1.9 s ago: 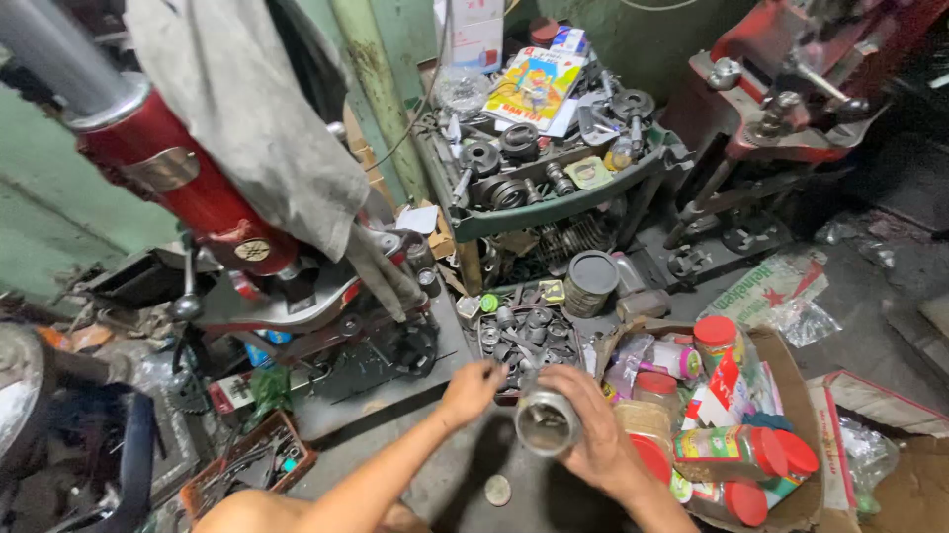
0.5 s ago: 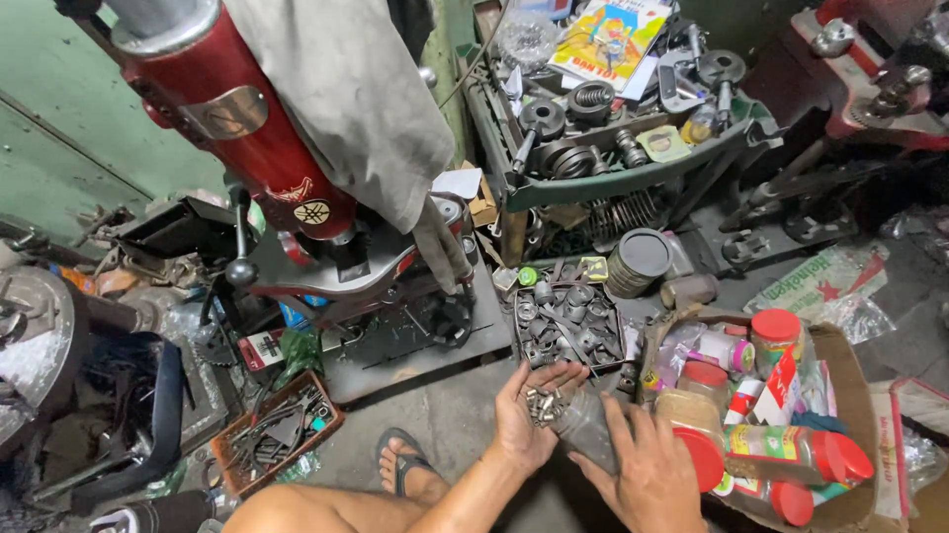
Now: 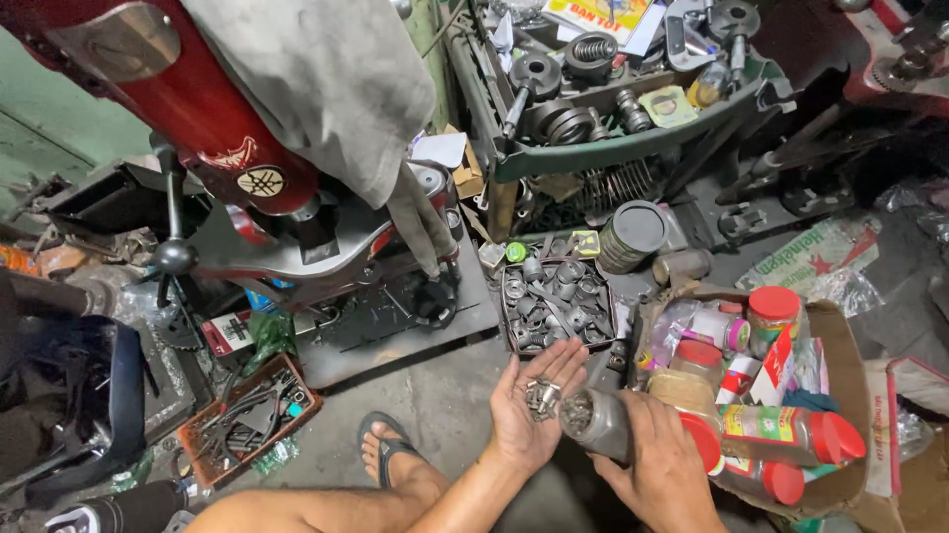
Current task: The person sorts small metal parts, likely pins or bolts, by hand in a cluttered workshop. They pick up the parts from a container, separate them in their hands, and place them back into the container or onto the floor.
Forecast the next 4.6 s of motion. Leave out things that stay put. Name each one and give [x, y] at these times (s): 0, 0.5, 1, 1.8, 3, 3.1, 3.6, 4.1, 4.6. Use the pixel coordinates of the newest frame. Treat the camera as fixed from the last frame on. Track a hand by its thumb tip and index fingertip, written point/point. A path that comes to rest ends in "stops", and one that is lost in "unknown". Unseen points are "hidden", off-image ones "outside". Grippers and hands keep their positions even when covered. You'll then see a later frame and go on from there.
clear plastic jar: [596, 422] [574, 423] [573, 433] hidden hidden hidden hidden hidden hidden
small handful of metal pins: [541, 398] [532, 392] [531, 396] [559, 409] [566, 420] [568, 418] [567, 415] [564, 422] [560, 422]
left hand: [514, 355]/[565, 343] [531, 363]/[567, 334] [524, 364]/[566, 334] [517, 349]/[600, 347] [526, 350]/[619, 362] [526, 349]/[620, 362] [522, 347]/[616, 355] [529, 348]/[620, 362] [519, 349]/[615, 359]
right hand: [601, 461]/[621, 391] [566, 453]/[591, 401] [569, 452]/[587, 411] [593, 430]/[583, 409] [594, 417]/[586, 395] [602, 415]/[595, 395] [615, 398]/[610, 377] [583, 418]/[558, 391] [569, 431]/[558, 410]

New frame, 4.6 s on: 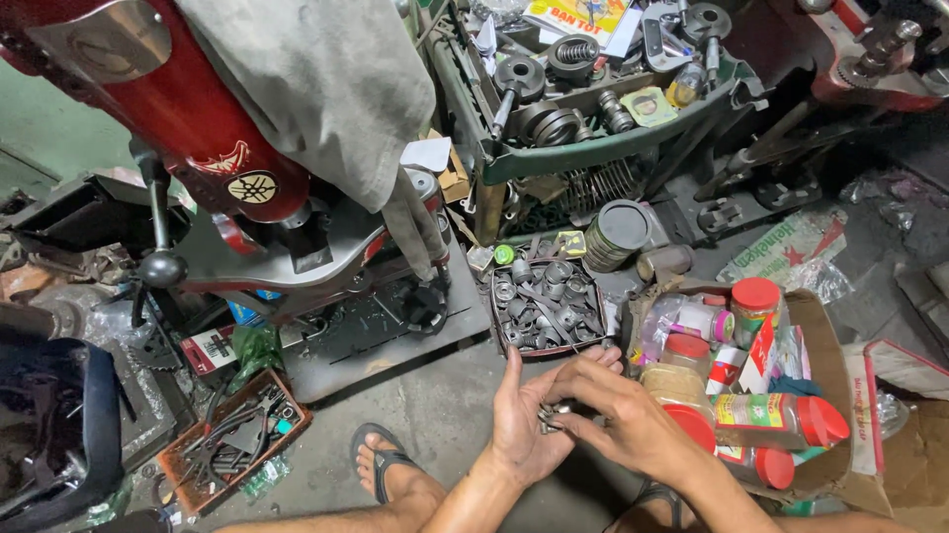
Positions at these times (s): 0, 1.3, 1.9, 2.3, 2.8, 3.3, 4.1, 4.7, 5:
pink jar lid: hidden hidden hidden hidden [512, 441] [512, 441] [511, 366] [524, 375] [524, 381]
small handful of metal pins: [552, 416] [554, 403] [554, 411] [537, 391] [502, 391] [482, 401] [482, 339] [502, 355] [514, 369]
left hand: [509, 346]/[603, 351] [535, 363]/[593, 345] [546, 369]/[601, 351] [519, 352]/[558, 353] [491, 365]/[524, 359] [480, 379]/[490, 388] [460, 311]/[491, 328] [456, 310]/[527, 339] [438, 321]/[534, 336]
right hand: [562, 424]/[550, 404] [596, 379]/[588, 368] [583, 409]/[570, 395] [613, 364]/[607, 348] [568, 404]/[566, 397] [524, 471]/[511, 451] [501, 390]/[525, 352] [506, 400]/[541, 361] [505, 406]/[541, 367]

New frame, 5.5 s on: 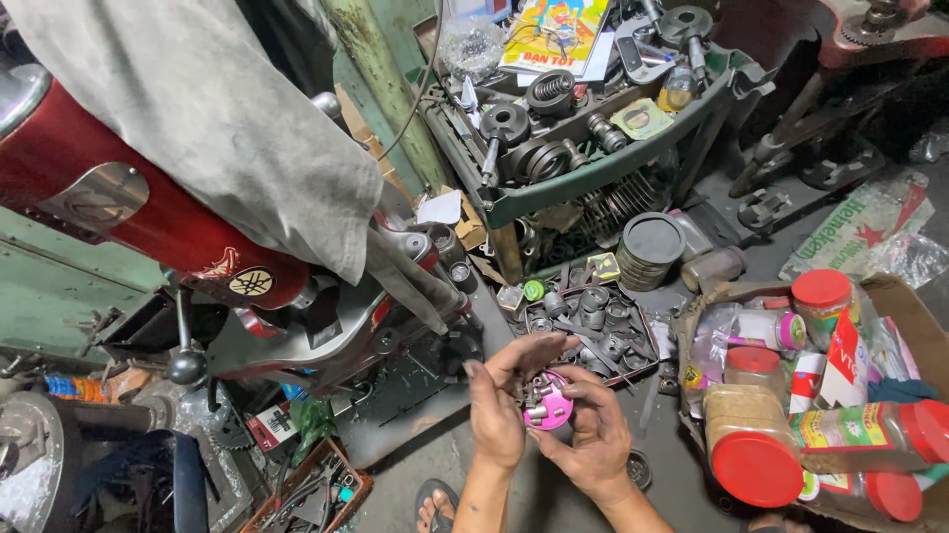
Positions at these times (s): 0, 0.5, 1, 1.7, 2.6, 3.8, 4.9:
clear plastic jar: [638, 471] [638, 471] [638, 471] [638, 471] [636, 449] [617, 357] [616, 364]
pink jar lid: [547, 403] [545, 400] [539, 402] [540, 446] [538, 438] stops
small handful of metal pins: [538, 398] [537, 395] [534, 396] [536, 442] stops
left hand: [467, 365]/[555, 341] [426, 359]/[519, 323] [490, 361]/[543, 355] [501, 412]/[525, 412] [627, 420]/[628, 413] [546, 333]/[569, 326] [557, 335]/[569, 337]
right hand: [532, 433]/[565, 391] [531, 433]/[566, 393] [534, 429]/[557, 387] [543, 470]/[543, 426] [624, 476]/[642, 426] [648, 387]/[617, 320] [648, 396]/[614, 329]

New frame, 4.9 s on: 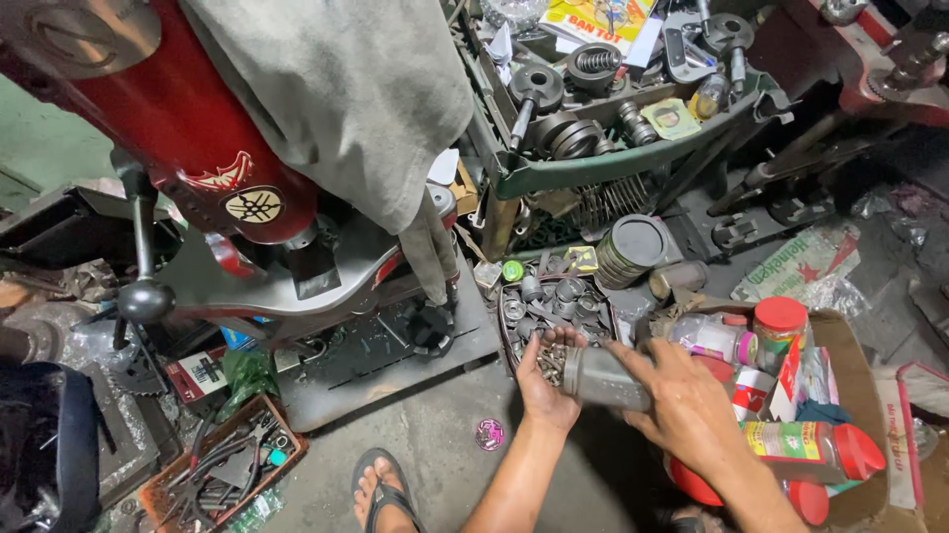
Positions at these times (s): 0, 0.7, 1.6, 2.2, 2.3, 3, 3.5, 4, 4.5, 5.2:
clear plastic jar: [605, 378] [589, 387] [566, 454] hidden hidden hidden hidden hidden hidden hidden
large handful of metal pins: [552, 363] [538, 358] [529, 355] [563, 366] [566, 368] [574, 370] [577, 369] [568, 363] [580, 366] [583, 364]
left hand: [534, 334]/[548, 338] [520, 327]/[537, 328] [506, 328]/[513, 330] [533, 337]/[555, 326] [537, 337]/[562, 317] [556, 338]/[583, 318] [555, 336]/[584, 315] [541, 332]/[566, 309] [548, 334]/[576, 306] [560, 335]/[597, 296]
right hand: [630, 415]/[611, 340] [581, 421]/[602, 361] [581, 382]/[580, 372] [596, 388]/[594, 369] [601, 386]/[599, 368] [599, 382]/[597, 362] [600, 379]/[605, 347] [641, 355]/[628, 360] [641, 348]/[625, 334] [611, 386]/[588, 356]

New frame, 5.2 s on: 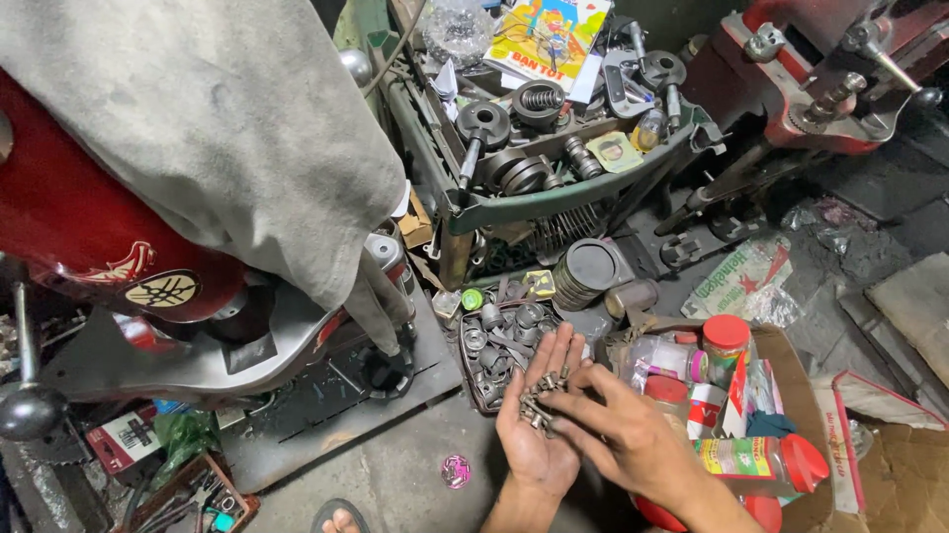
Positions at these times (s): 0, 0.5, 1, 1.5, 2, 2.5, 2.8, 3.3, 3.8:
right hand: [568, 428]/[545, 399] [576, 397]/[573, 378] [585, 389]/[580, 366] [563, 433]/[544, 407] [582, 396]/[582, 383] [587, 405]/[549, 369] [576, 397]/[566, 372] [583, 388]/[583, 369] [606, 370]/[588, 359]

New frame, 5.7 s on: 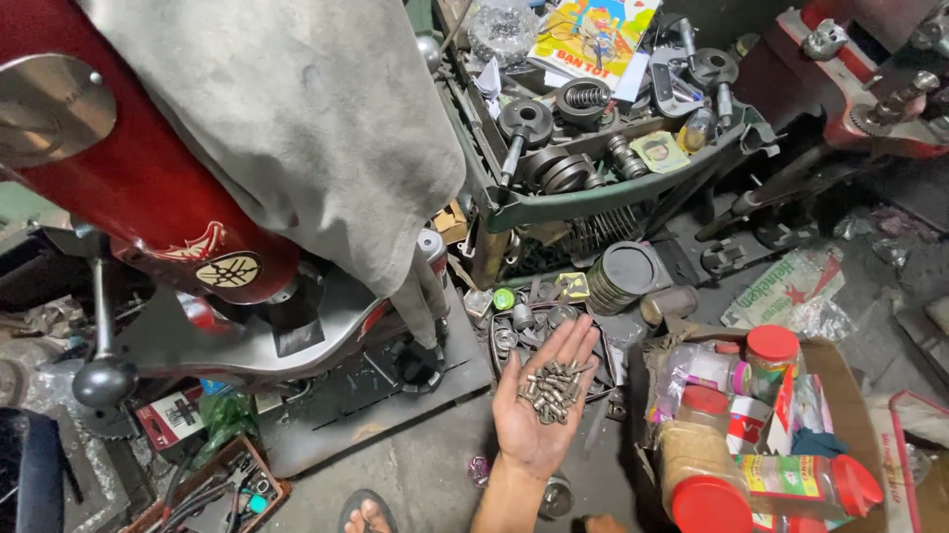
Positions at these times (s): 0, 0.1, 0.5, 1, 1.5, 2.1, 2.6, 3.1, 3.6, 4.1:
large handful of metal pins: [550, 391] [552, 394] [596, 423] [603, 424] [606, 411] [599, 415] [589, 412] [579, 403] stops
left hand: [515, 351]/[571, 322] [520, 353]/[576, 324] [571, 366]/[630, 349] [576, 368]/[628, 356] [576, 368]/[614, 368] [577, 369]/[608, 362] [567, 369]/[618, 345] [557, 364]/[606, 336] [557, 366]/[605, 335] [553, 363]/[599, 331]

